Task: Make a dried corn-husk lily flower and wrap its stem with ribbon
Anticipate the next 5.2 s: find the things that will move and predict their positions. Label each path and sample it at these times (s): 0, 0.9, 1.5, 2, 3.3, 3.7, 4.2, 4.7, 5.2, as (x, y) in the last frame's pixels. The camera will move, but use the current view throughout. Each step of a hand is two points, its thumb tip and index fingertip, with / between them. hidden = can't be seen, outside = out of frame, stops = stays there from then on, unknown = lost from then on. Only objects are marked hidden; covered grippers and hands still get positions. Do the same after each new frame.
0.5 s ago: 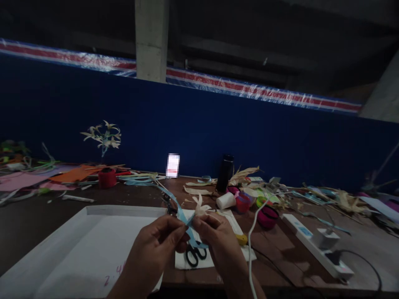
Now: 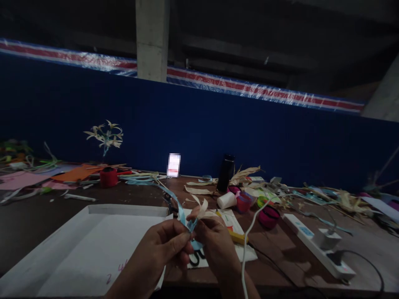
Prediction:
corn-husk lily flower: (201, 211) (198, 209) (196, 209) (195, 205) stops
left hand: (194, 231)/(187, 242) (187, 230)/(184, 238) (177, 233)/(183, 227) (185, 231)/(186, 221) (181, 226)/(184, 224) (179, 229)/(182, 225) (179, 232)/(183, 225) (190, 225)/(188, 235) (191, 224)/(191, 230)
right hand: (194, 221)/(189, 219) (193, 222)/(190, 230) (191, 223)/(187, 223) (190, 217)/(188, 222) (190, 222)/(186, 218) (189, 219)/(187, 221) (189, 218)/(189, 222) stops

